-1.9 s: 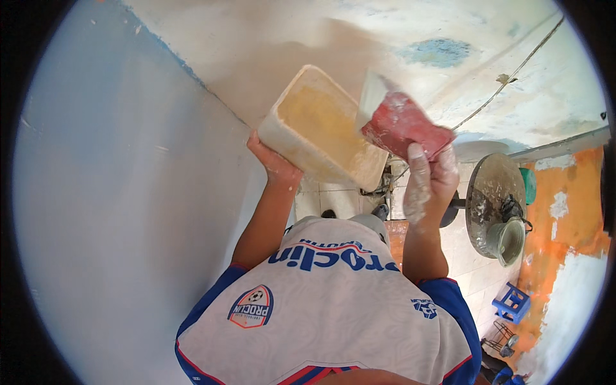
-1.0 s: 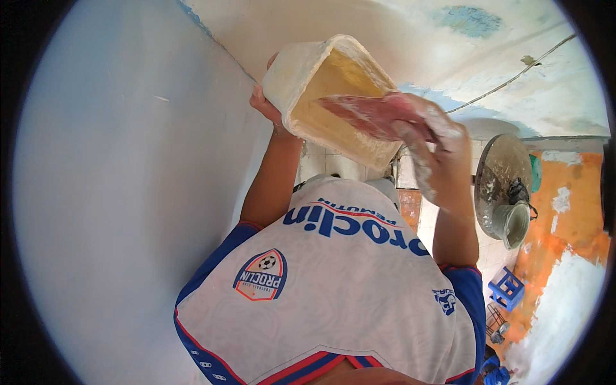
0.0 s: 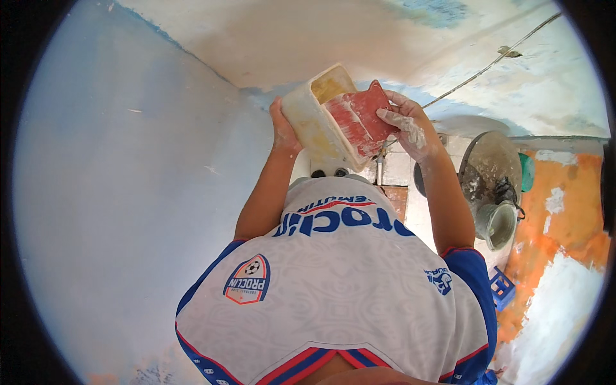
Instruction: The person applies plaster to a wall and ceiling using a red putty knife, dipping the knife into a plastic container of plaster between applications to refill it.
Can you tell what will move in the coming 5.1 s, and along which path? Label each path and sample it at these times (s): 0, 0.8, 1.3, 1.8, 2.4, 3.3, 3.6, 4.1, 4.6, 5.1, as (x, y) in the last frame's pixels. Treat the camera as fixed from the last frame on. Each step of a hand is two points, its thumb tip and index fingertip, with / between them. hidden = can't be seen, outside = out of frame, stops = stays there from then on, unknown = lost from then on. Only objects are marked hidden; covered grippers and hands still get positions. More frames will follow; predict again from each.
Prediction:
white plastic plaster tub: (322, 116) (307, 113) (253, 124) (251, 124) (253, 125) (244, 123) (246, 122) (248, 118) (252, 113) (255, 112)
red putty knife: (359, 117) (462, 57) (432, 44) (435, 17) (461, 23) (395, 28) (372, 27) (404, 35) (468, 41) (452, 63)
left hand: (275, 98)/(307, 90) (261, 103)/(286, 88) (215, 115)/(238, 97) (214, 120)/(237, 102) (212, 121)/(234, 104) (206, 118)/(229, 99) (207, 121)/(229, 102) (208, 116)/(229, 97) (215, 113)/(235, 94) (216, 109)/(239, 92)
right hand: (378, 110)/(371, 92) (463, 71)/(466, 58) (401, 46)/(422, 35) (401, 29)/(420, 15) (416, 30)/(441, 17) (379, 41)/(400, 27) (364, 43)/(379, 25) (395, 50)/(415, 32) (454, 53)/(466, 41) (448, 71)/(453, 66)

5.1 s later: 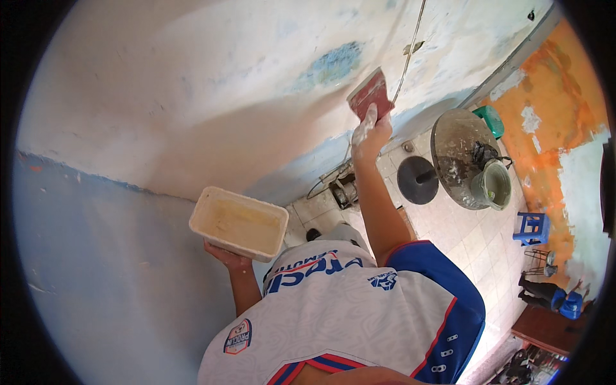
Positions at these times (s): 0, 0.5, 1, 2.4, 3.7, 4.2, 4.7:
white plastic plaster tub: (239, 223) (249, 220) (262, 195) hidden (327, 210) (305, 213) (283, 208)
red putty knife: (371, 95) (307, 110) (276, 212) (343, 229) (344, 207) (311, 209) (286, 208)
left hand: (206, 234)/(217, 212) (212, 230)/(223, 207) (216, 215)/(230, 189) unknown
right hand: (371, 105)/(373, 96) (325, 115)/(317, 102) (283, 213)/(276, 199) (360, 227)/(347, 212) (361, 212)/(346, 198) (326, 214)/(314, 200) (299, 214)/(288, 197)

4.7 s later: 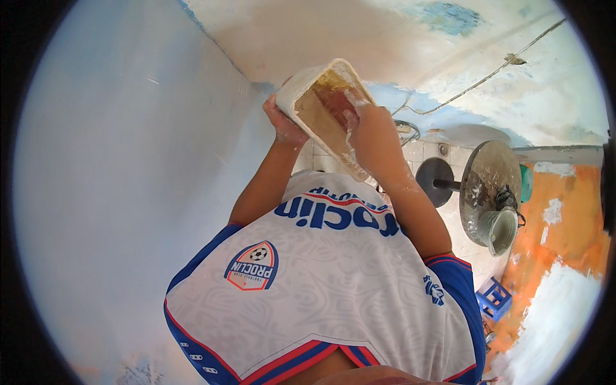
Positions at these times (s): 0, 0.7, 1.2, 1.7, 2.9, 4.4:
white plastic plaster tub: (325, 111) (320, 111) (321, 107) (318, 103) (314, 104) (302, 123)
red putty knife: (337, 105) (328, 107) (321, 99) (313, 103) (340, 94) (432, 28)
left hand: (271, 94)/(303, 76) (266, 91)/(302, 77) (271, 88)/(304, 78) (267, 86)/(298, 73) (262, 86)/(294, 70) (264, 107)/(287, 93)
right hand: (347, 116)/(345, 97) (340, 122)/(334, 96) (328, 108)/(330, 91) (327, 109)/(333, 92) (358, 90)/(359, 68) (419, 43)/(427, 23)

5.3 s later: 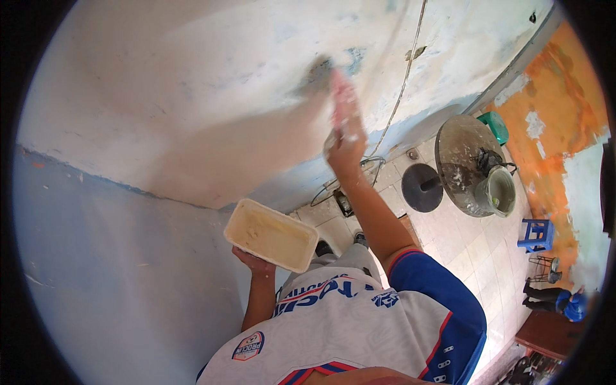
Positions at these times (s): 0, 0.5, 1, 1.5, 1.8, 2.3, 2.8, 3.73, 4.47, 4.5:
white plastic plaster tub: (271, 235) (270, 234) (270, 236) (264, 238) (264, 234) (280, 216) (264, 234) (266, 231) (259, 240) (260, 241)
red putty knife: (342, 93) (357, 77) (342, 75) (339, 81) (333, 134) (361, 116) (332, 67) (313, 179) (260, 252) (259, 253)
left hand: (236, 238)/(246, 217) (235, 239)/(246, 219) (230, 242)/(243, 219) (230, 243)/(241, 220) (224, 240)/(236, 216) (236, 226)/(247, 201) (229, 247)/(238, 222) (214, 242)/(224, 209) (205, 252)/(219, 221) (206, 251)/(220, 220)
right hand: (340, 113)/(335, 88) (337, 100)/(338, 79) (327, 101)/(329, 79) (331, 103)/(338, 81) (345, 147)/(346, 132) (376, 126)/(376, 110) (319, 90)/(334, 67) (341, 180)/(336, 163) (274, 253)/(265, 238) (273, 253)/(264, 237)

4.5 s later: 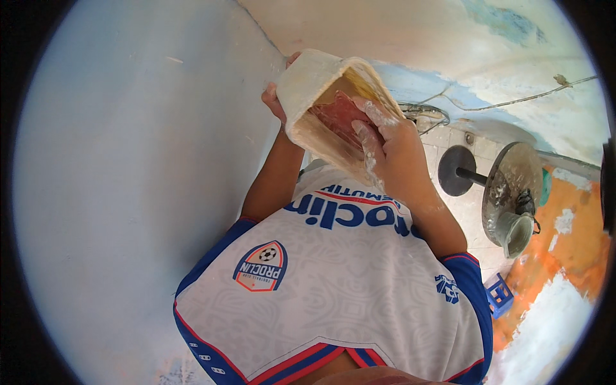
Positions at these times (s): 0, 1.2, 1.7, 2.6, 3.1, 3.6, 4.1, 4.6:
white plastic plaster tub: (333, 108) (336, 96) (320, 97) (322, 97) (336, 101) (347, 113) (344, 125) (332, 115)
red putty knife: (342, 117) (507, 75) (500, 35) (499, 31) (503, 31) (506, 31) (524, 65) (495, 28)
left hand: (262, 87)/(299, 62) (278, 77)/(308, 56) (272, 85)/(298, 66) (272, 86)/(298, 66) (279, 86)/(310, 66) (294, 91)/(324, 75) (297, 104)/(324, 89) (288, 100)/(314, 84)
right hand: (361, 127)/(357, 104) (501, 86)/(505, 76) (479, 40)/(504, 33) (473, 32)/(502, 27) (482, 39)/(505, 27) (487, 42)/(512, 33) (512, 73)/(520, 67) (472, 36)/(497, 31)

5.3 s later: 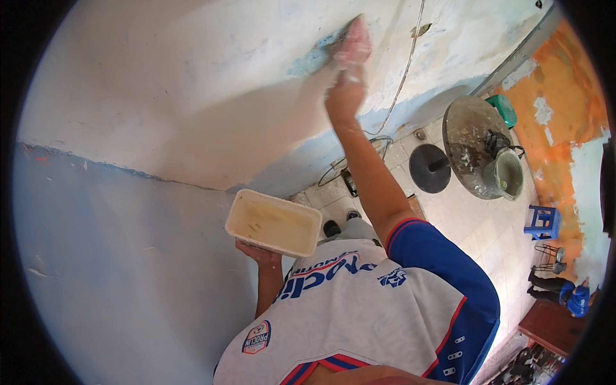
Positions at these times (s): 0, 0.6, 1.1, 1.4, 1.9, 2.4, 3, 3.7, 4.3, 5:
white plastic plaster tub: (273, 222) (273, 226) (275, 226) (275, 225) (273, 229) (266, 236) (264, 241) (278, 168) (333, 176) (347, 184)
red putty knife: (353, 43) (289, 91) (284, 101) (291, 81) (274, 113) (283, 110) (293, 112) (300, 184) (424, 168) (408, 201)
left hand: (238, 234)/(248, 211) (239, 238)/(249, 216) (240, 239)/(249, 216) (239, 238)/(249, 215) (239, 239)/(249, 216) (235, 248)/(246, 223) (230, 252)/(239, 225) (237, 197)/(249, 169) (282, 208)/(289, 173) (298, 214)/(311, 177)
right hand: (331, 83)/(344, 59) (297, 109)/(293, 85) (299, 123)/(292, 98) (297, 105)/(292, 83) (288, 124)/(275, 108) (293, 127)/(287, 107) (303, 130)/(303, 110) (319, 190)/(309, 178) (442, 173)/(429, 157) (426, 189)/(407, 175)

